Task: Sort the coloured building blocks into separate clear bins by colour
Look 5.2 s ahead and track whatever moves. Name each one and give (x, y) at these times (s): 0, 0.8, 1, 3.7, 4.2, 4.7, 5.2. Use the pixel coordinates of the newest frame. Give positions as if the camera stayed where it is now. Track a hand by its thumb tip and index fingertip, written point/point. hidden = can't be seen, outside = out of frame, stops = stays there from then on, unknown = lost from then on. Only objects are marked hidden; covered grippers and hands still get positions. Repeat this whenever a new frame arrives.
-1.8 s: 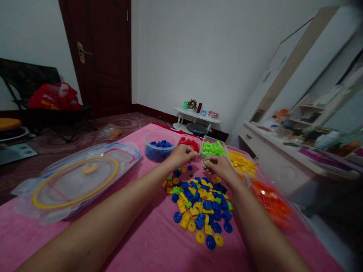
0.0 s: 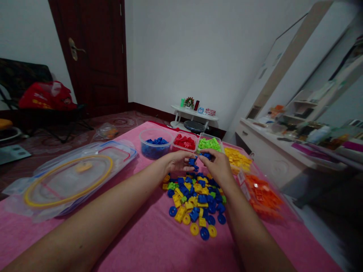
bunch of blue blocks: (193, 162) (165, 129) hidden hidden hidden hidden hidden
bunch of yellow blocks: hidden hidden hidden hidden (204, 175) (210, 170) (204, 179)
left hand: (197, 159)/(198, 157) (169, 131)/(169, 126) (171, 140)/(171, 135) unknown
right hand: (200, 156)/(199, 152) (192, 172)/(189, 169) (191, 173)/(188, 170) (216, 174)/(211, 169) (208, 176)/(205, 173) (210, 172)/(207, 171) (205, 183)/(201, 177)

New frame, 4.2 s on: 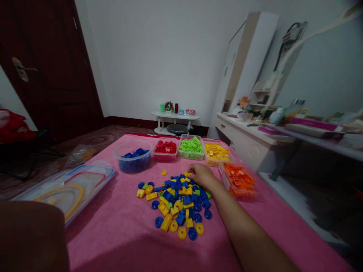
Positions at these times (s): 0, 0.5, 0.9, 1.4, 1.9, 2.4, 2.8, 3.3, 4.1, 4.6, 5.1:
pile of mixed blue, yellow and green blocks: (179, 201) (179, 201) (179, 201) (179, 201) (179, 201) (179, 201) (175, 204) (165, 203) (158, 211) (146, 191) (145, 195)
bunch of yellow blocks: (188, 175) (192, 169) (187, 179) (188, 179) (207, 147) hidden hidden hidden hidden hidden hidden
right hand: (191, 176)/(189, 173) (192, 171)/(189, 171) (189, 183)/(184, 179) (189, 182)/(185, 180) (207, 153)/(206, 152) (192, 183)/(194, 166) (189, 172)/(189, 168) (171, 162)/(168, 165) (145, 190)/(145, 185) (163, 223)/(151, 215) (165, 174)/(168, 180)

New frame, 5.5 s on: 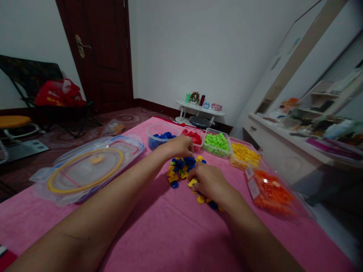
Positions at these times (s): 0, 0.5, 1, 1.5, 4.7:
left hand: (191, 155)/(192, 155) (192, 154)/(192, 155) (212, 144)/(210, 159) (192, 173)/(193, 170) (232, 141)/(230, 140)
right hand: (196, 187)/(191, 181) (195, 179)/(189, 176) (204, 165)/(202, 162) (209, 171)/(208, 166) (238, 149)/(235, 151)

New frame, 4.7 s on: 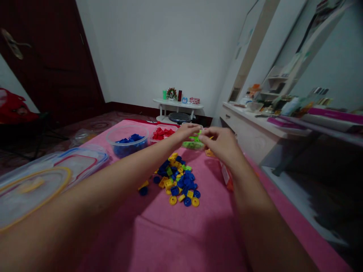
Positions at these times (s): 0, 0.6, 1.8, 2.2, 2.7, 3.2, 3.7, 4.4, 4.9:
bunch of green blocks: hidden hidden (172, 151) (176, 155) (194, 137) hidden hidden hidden hidden
left hand: (198, 131)/(198, 131) (169, 171)/(172, 166) (172, 149)/(177, 149) (169, 151)/(176, 149) (162, 154)/(167, 153) (166, 160)/(168, 159) (161, 166)/(163, 165) (164, 148)/(165, 146) (165, 155)/(162, 156)
right hand: (201, 139)/(199, 141) (184, 170)/(185, 169) (174, 152)/(173, 147) (174, 149)/(175, 149) (188, 128)/(188, 128) (177, 159)/(172, 157) (182, 159)/(181, 161) (166, 145)/(167, 143) (166, 150)/(168, 149)

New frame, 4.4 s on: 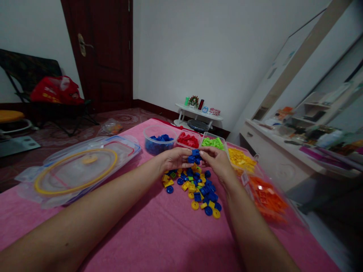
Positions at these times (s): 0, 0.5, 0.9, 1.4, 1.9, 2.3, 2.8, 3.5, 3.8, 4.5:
bunch of blue blocks: (195, 157) (191, 161) (181, 144) (169, 127) hidden hidden hidden hidden hidden hidden
left hand: (194, 154)/(196, 152) (196, 161)/(192, 161) unknown
right hand: (199, 152)/(198, 150) (199, 157)/(198, 156) (196, 150)/(195, 149) (209, 142)/(208, 144) (207, 145)/(205, 146) (194, 170)/(188, 165) (194, 165)/(192, 164) (200, 173)/(193, 170) (194, 160)/(190, 154) (200, 158)/(195, 154)

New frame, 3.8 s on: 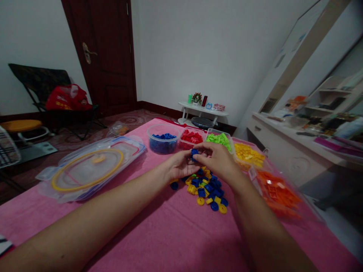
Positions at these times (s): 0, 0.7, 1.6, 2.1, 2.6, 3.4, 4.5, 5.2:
pile of mixed blue, yellow and green blocks: (202, 187) (202, 187) (202, 187) (202, 187) (202, 187) (202, 187) (202, 187) (185, 171)
bunch of yellow blocks: hidden hidden hidden (197, 163) (203, 151) (198, 155) hidden hidden
left hand: (196, 153)/(200, 154) (202, 157)/(205, 152) (177, 134)/(181, 131) (190, 161)/(197, 161) (195, 146)/(195, 146) (194, 135)/(203, 147) (197, 146)/(196, 148) (189, 145)/(191, 147)
right hand: (197, 156)/(193, 150) (203, 153)/(198, 149) (203, 154)/(198, 151) (200, 166)/(194, 158) (201, 152)/(201, 147) (197, 156)/(195, 149) unknown

